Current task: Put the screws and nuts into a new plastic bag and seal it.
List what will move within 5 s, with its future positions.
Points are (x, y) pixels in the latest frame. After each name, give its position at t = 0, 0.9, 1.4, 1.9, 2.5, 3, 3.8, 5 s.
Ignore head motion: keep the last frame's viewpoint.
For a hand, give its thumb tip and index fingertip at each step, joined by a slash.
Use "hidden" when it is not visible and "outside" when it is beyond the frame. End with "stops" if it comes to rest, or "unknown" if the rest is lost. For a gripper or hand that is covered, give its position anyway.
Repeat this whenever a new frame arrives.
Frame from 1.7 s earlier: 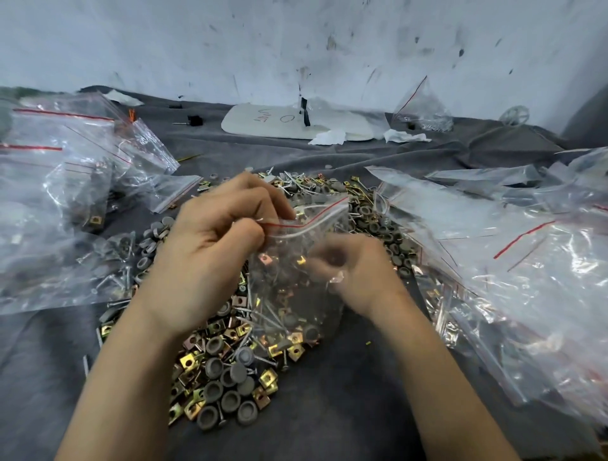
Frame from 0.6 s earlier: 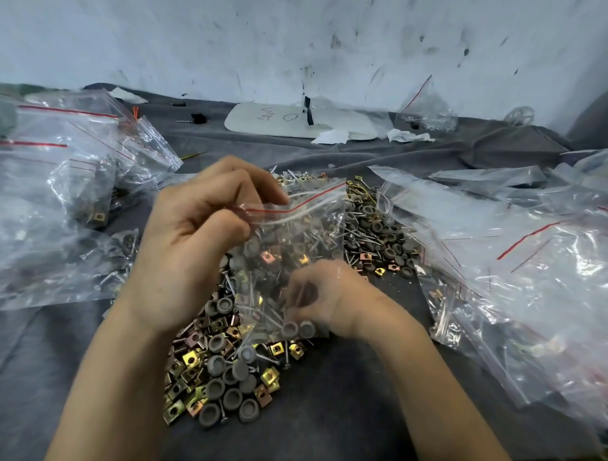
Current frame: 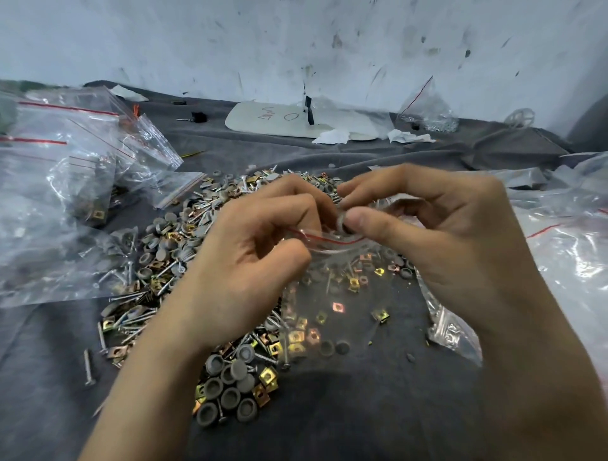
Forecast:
clear zip bag with red stripe: (328, 290) (308, 275) (307, 276) (328, 301) (309, 279) (306, 281) (298, 265) (310, 264)
grey plastic cap: (342, 348) (324, 336) hidden hidden hidden hidden hidden hidden
grey plastic cap: (343, 223) (310, 335) hidden hidden hidden hidden hidden hidden
left hand: (311, 248)/(303, 264) (277, 241)/(279, 253) (279, 241)/(277, 255) (308, 249)/(308, 264) (277, 242)/(277, 251) (278, 240)/(278, 255) (271, 228)/(268, 240) (278, 230)/(279, 241)
right hand: (340, 215)/(341, 201) (326, 292)/(332, 289) (329, 277)/(330, 279) (330, 216)/(348, 210) (337, 253)/(335, 247) (353, 212)/(358, 215) (362, 230)/(359, 227) (370, 198)/(369, 200)

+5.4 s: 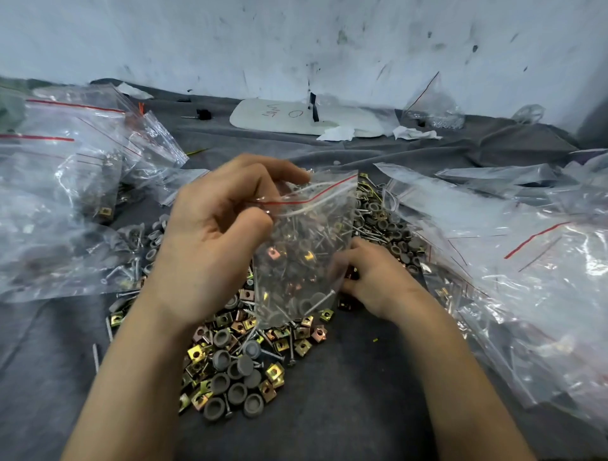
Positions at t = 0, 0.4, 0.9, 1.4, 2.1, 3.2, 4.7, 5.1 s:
clear zip bag with red stripe: (300, 252) (307, 265) (336, 279) (325, 271) (308, 264) (301, 266) (309, 287) (308, 276)
silver screw: (319, 303) (318, 318) (345, 331) (333, 327) (317, 323) (309, 326) (312, 355) (312, 335)
silver screw: hidden (387, 191) (375, 165) hidden hidden hidden hidden hidden
left hand: (265, 216)/(267, 227) (277, 226)/(280, 241) (310, 242)/(306, 254) (297, 232)/(294, 245) (279, 227)/(278, 240) (277, 223)/(271, 240) (294, 222)/(293, 240) (287, 220)/(291, 235)
right hand: (331, 283)/(324, 280) (381, 190)/(389, 174) (383, 163)/(384, 159) (358, 237)/(358, 235) (359, 272)/(346, 270) (352, 262)/(348, 258) (322, 206)/(334, 191) (352, 183)/(348, 190)

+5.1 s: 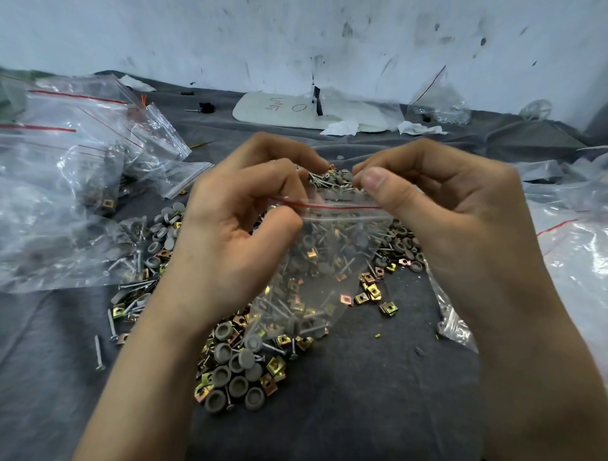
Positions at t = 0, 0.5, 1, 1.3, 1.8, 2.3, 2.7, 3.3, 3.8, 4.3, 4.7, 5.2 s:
clear zip bag with red stripe: (312, 269) (301, 259) (288, 259) (296, 266) (308, 277) (293, 267) (286, 267) (296, 272) (302, 279) (294, 273) (291, 267) (290, 268)
silver screw: hidden hidden (342, 264) (374, 171) hidden hidden hidden hidden hidden hidden hidden hidden
silver screw: hidden hidden hidden hidden hidden hidden hidden (369, 178) (344, 183) hidden hidden hidden
left hand: (291, 211)/(294, 227) (267, 200)/(271, 213) (255, 197)/(261, 216) (272, 206)/(274, 225) (288, 213)/(288, 234) (268, 206)/(270, 228) (258, 205)/(268, 221) (282, 212)/(282, 231) (285, 210)/(287, 232) (276, 211)/(278, 228) (268, 205)/(281, 221) (260, 207)/(279, 225)
right hand: (357, 174)/(353, 181) (360, 238)/(352, 233) (344, 265)/(342, 259) (379, 177)/(379, 158) (355, 184)/(341, 165) (349, 246)/(345, 243) (330, 279)/(331, 273) (363, 166)/(377, 144) (340, 168)/(356, 146) (357, 168)/(347, 174) (333, 256)/(339, 255) (334, 246)/(341, 255)

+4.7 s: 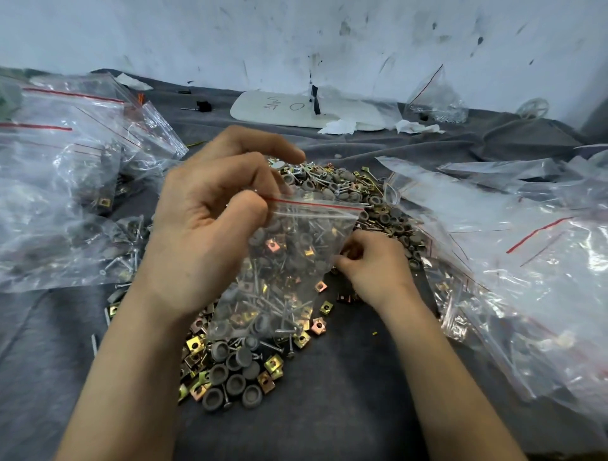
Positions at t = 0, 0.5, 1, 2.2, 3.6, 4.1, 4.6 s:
clear zip bag with red stripe: (287, 264) (286, 266) (284, 269) (281, 252) (322, 275) (315, 251) (302, 245)
left hand: (264, 202)/(276, 218) (257, 205)/(275, 223) (264, 204)/(276, 221) (259, 188)/(268, 210) (324, 211)/(335, 231) (300, 182)/(318, 183) (278, 177)/(296, 176)
right hand: (330, 254)/(336, 254) (331, 245)/(339, 253) (364, 143)/(394, 102) (339, 296)/(338, 285) (351, 201)/(347, 197) (384, 220)/(379, 216) (373, 269)/(365, 266)

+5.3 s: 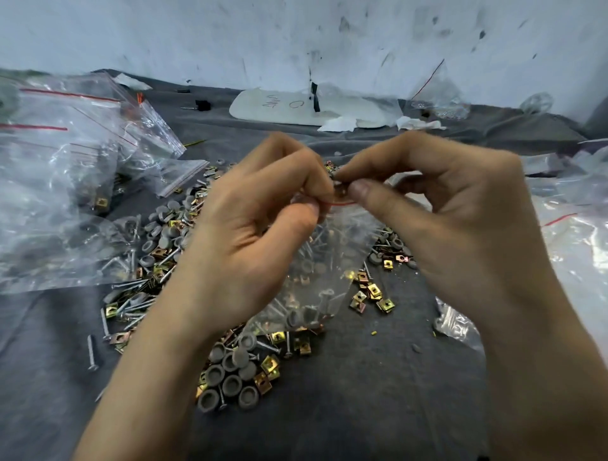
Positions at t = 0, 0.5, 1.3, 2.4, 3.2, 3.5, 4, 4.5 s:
clear zip bag with red stripe: (316, 264) (317, 256) (310, 255) (304, 260) (312, 258) (304, 256) (298, 256) (300, 264)
square brass clip nut: (340, 189) (328, 289) (321, 288) (321, 290) (324, 291) hidden hidden hidden
square brass clip nut: (388, 264) (388, 264) (388, 265) (340, 190) (317, 293) (319, 290) (307, 288) (313, 294)
square brass clip nut: (351, 276) (351, 276) (351, 276) (351, 276) (351, 276) (349, 275) (342, 255) (321, 197)
left hand: (312, 199)/(326, 212) (298, 196)/(312, 209) (290, 193)/(303, 206) (293, 194)/(302, 210) (292, 195)/(305, 208) (287, 193)/(295, 208) (281, 192)/(288, 206) (293, 199)/(301, 214)
right hand: (345, 184)/(338, 173) (397, 234)/(390, 231) (389, 267)/(391, 261) (347, 186)/(339, 178) (398, 219)/(389, 217) (350, 272)/(349, 268) (337, 264)/(343, 257) (331, 195)/(332, 181)

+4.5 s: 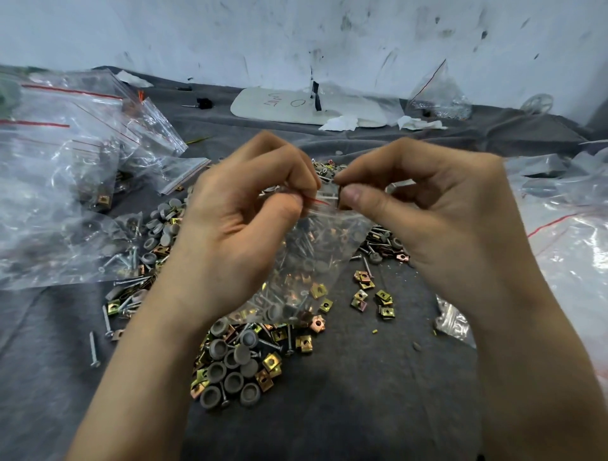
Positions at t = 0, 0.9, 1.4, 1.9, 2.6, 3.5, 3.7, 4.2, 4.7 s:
clear zip bag with red stripe: (304, 261) (279, 245) (282, 244) (298, 251) (254, 237) (264, 247) (280, 255) (305, 244) (320, 253)
square brass clip nut: (326, 306) hidden hidden (353, 161) hidden hidden hidden hidden hidden
square copper clip nut: hidden hidden hidden hidden hidden (314, 145) (318, 221) (308, 305) hidden
left hand: (297, 197)/(305, 211) (259, 176)/(283, 167) (261, 176)/(282, 173) (284, 189)/(303, 199) (222, 161)/(242, 163) (241, 182)/(266, 195) (270, 185)/(292, 202) (288, 173)/(313, 160) (302, 198)/(308, 93)
right hand: (334, 193)/(336, 179) (320, 313)/(308, 303) (321, 302)/(326, 289) (355, 162)/(363, 150) (289, 235)/(287, 228) (314, 148)/(316, 142) (320, 170)/(313, 177) (365, 215)/(366, 212) (383, 221)/(381, 215)

